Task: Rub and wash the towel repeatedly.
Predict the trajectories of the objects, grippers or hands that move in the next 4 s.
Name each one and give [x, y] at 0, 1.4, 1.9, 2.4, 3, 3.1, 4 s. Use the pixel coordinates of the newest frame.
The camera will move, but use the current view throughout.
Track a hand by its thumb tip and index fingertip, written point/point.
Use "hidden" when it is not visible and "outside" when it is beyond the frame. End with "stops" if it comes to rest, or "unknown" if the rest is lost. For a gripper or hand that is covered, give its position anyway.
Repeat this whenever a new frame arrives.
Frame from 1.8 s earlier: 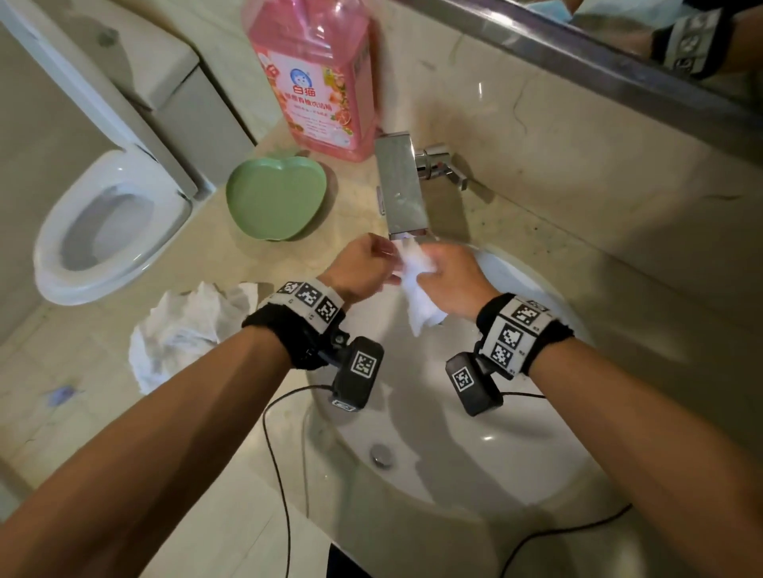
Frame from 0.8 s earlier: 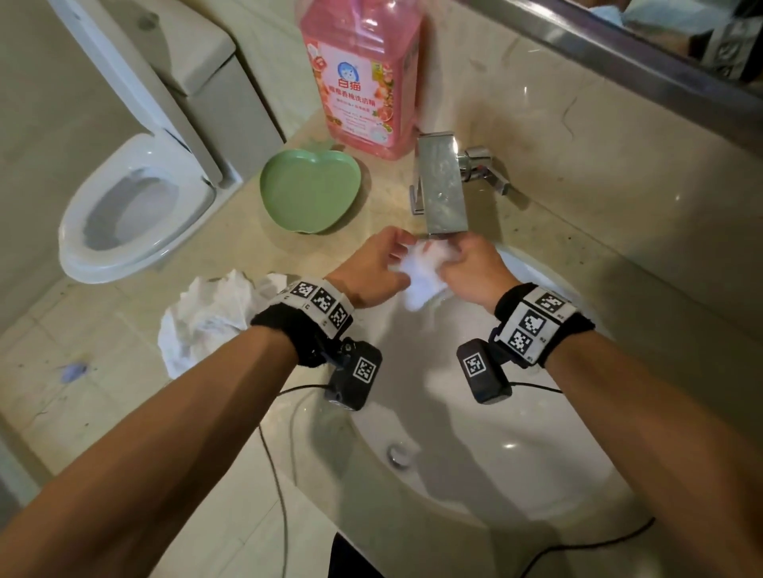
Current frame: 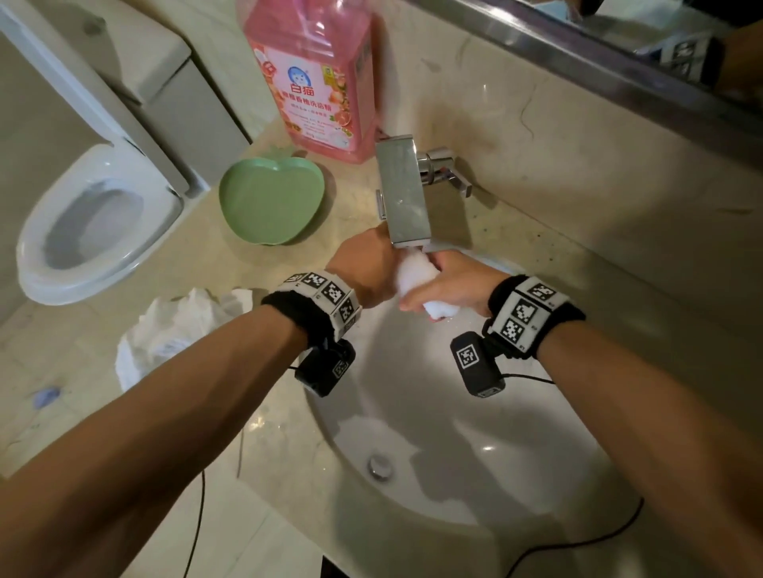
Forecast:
small white towel: [420, 280] [395, 267] [411, 283] [398, 280] [391, 273] [398, 276] [399, 275]
left hand: [403, 270]/[411, 242] [384, 284]/[364, 261] [408, 267]/[412, 268] [385, 252]/[395, 263] [363, 252]/[370, 260] [369, 256]/[374, 250] [382, 286]/[376, 251]
right hand: [398, 307]/[404, 284] [386, 269]/[403, 241] [411, 268]/[424, 245] [418, 270]/[407, 243] [419, 266]/[409, 237] [429, 270]/[416, 237] [421, 288]/[414, 256]

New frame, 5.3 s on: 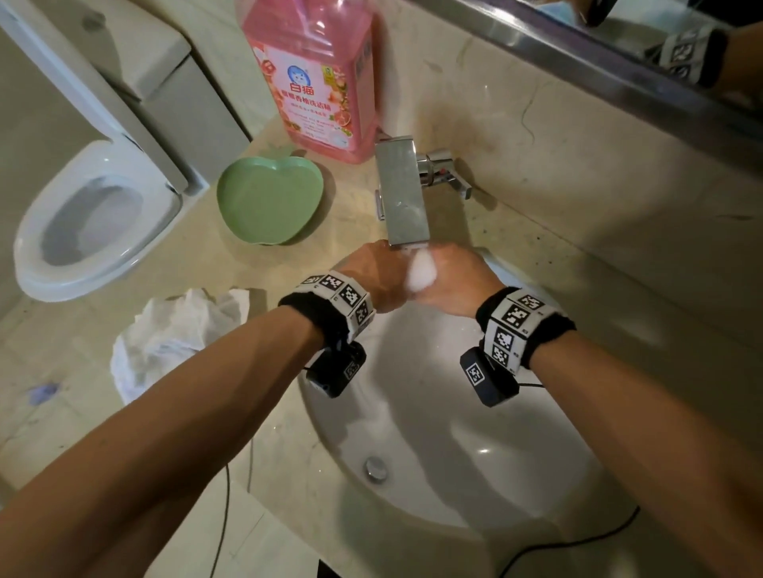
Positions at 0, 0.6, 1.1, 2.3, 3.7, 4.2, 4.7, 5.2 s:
small white towel: [420, 269] [421, 271] [385, 279] [403, 281] [432, 257] [399, 276] [414, 270] [419, 270]
left hand: [409, 281]/[402, 266] [411, 277]/[410, 259] [374, 293]/[364, 240] [389, 275]/[382, 250] [415, 277]/[408, 252] [392, 296]/[385, 249] [399, 293]/[401, 267] [417, 291]/[406, 245]
right hand: [405, 295]/[413, 264] [412, 286]/[416, 265] [386, 279]/[380, 263] [418, 260]/[418, 249] [447, 272]/[442, 236] [413, 281]/[399, 261] [428, 275]/[414, 248] [423, 280]/[418, 245]

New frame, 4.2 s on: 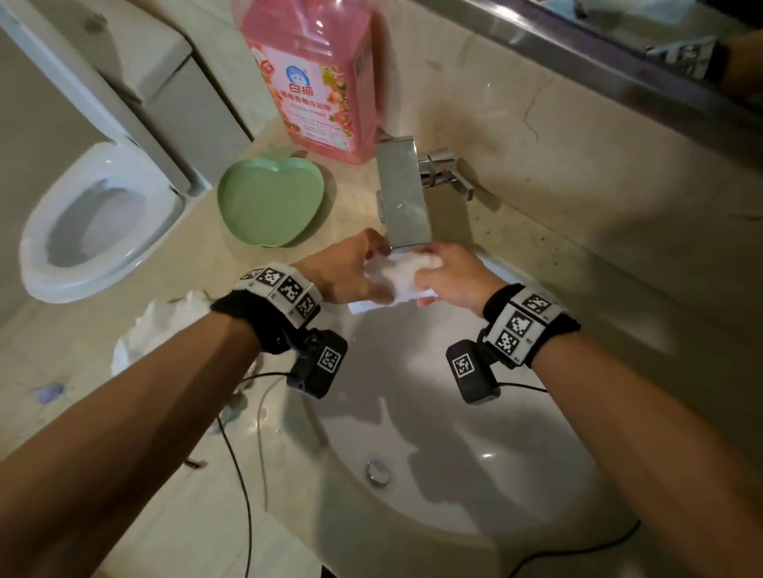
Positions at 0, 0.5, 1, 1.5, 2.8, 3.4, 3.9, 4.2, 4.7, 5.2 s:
small white towel: [399, 278] [415, 272] [420, 272] [405, 274] [427, 259] [412, 310] [447, 373] [446, 379] [443, 391] [453, 400]
left hand: [392, 299]/[386, 251] [400, 296]/[402, 269] [418, 293]/[407, 246] [413, 298]/[406, 271] [412, 284]/[421, 250] [378, 311]/[387, 275] [416, 360]/[423, 331] [419, 382]/[412, 371] [422, 426]/[419, 377] [410, 383]/[427, 358]
right hand: [414, 283]/[400, 263] [429, 277]/[415, 250] [424, 283]/[419, 247] [427, 274]/[413, 249] [441, 265]/[457, 212] [417, 312]/[414, 306] [438, 412]/[437, 391] [446, 396]/[454, 380] [443, 422]/[438, 377] [432, 441]/[429, 394]

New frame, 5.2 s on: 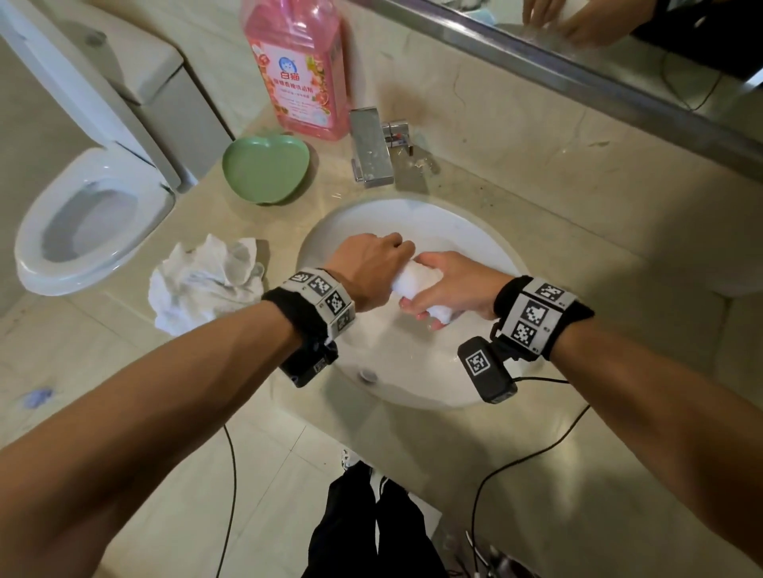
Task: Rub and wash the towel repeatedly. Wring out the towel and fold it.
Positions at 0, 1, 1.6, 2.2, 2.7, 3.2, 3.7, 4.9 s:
small white towel: [418, 285] [426, 285] [413, 289] [405, 304] [429, 268] [419, 270] [413, 292] [427, 241]
left hand: [387, 278]/[398, 260] [407, 305]/[414, 262] [381, 282]/[400, 259] [388, 324]/[387, 318] [409, 293]/[427, 247] [406, 271]/[415, 240] [395, 299]/[400, 295] [420, 222]/[422, 175]
right hand: [405, 310]/[401, 283] [412, 308]/[423, 292] [391, 331]/[407, 314] [412, 313]/[420, 300] [413, 297]/[418, 278] [404, 317]/[410, 284] [423, 298]/[425, 287] [429, 247]/[428, 241]

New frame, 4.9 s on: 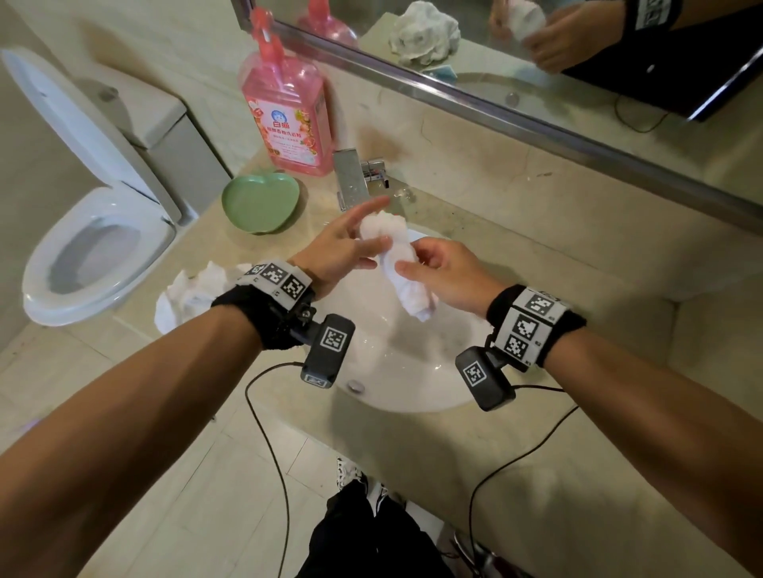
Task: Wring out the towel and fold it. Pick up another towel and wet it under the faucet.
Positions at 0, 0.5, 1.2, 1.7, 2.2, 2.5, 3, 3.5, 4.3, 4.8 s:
small white towel: [398, 260] [392, 263] [408, 262] [397, 257] [394, 259] [388, 272] [412, 339] [482, 444] [485, 468] [485, 468]
white towel with emblem: [194, 294] [194, 294] [194, 294] [194, 294] [194, 294] [194, 294] [194, 294] [194, 294] [194, 294] [217, 311]
left hand: [390, 244]/[391, 206] [407, 250]/[404, 228] [409, 255]/[399, 259] [411, 242]/[395, 247] [374, 244]/[367, 236] [365, 238]/[350, 232] [384, 346]/[394, 299] [455, 450]/[472, 403] [271, 331]/[274, 319] [227, 290]/[229, 277]
right hand: [399, 265]/[399, 260] [410, 258]/[408, 250] [423, 239]/[422, 231] [429, 241]/[429, 240] [424, 254]/[432, 233] [416, 289]/[430, 243] [437, 376]/[445, 329] [511, 492]/[517, 456] [339, 344]/[342, 346] [217, 312]/[232, 291]

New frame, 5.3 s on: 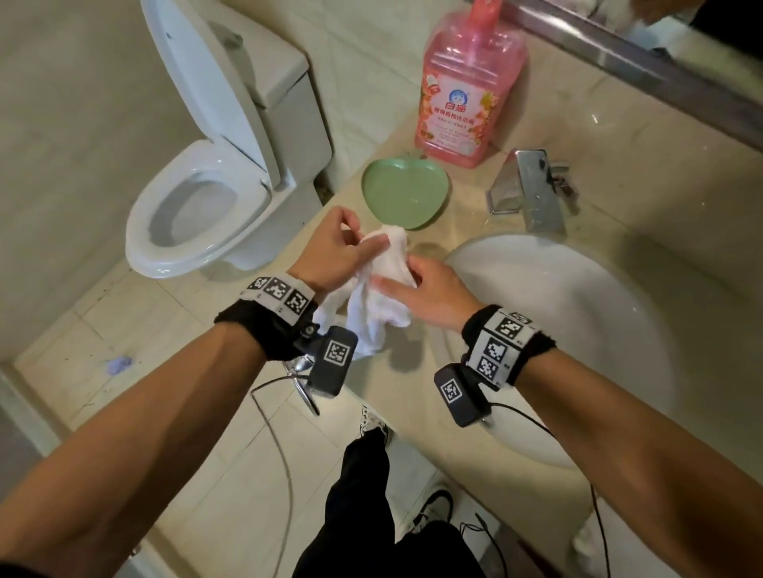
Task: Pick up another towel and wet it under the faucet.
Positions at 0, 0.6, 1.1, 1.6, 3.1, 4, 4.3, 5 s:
white towel with emblem: [376, 284] [432, 212] [409, 215] [405, 213] [602, 226] [587, 252] [581, 195] [553, 264]
left hand: [384, 238]/[366, 235] [412, 253]/[415, 240] [399, 224]/[393, 240] [404, 215]/[400, 237] [645, 126]/[656, 157] [522, 184]/[529, 188] [606, 135]/[600, 171] [515, 268]/[499, 252]
right hand: [373, 279]/[387, 279] [431, 189]/[447, 162] [402, 193]/[408, 168] [406, 186]/[415, 167] [656, 129]/[610, 185] [659, 226]/[709, 233] [615, 163]/[611, 203] [597, 286]/[623, 269]

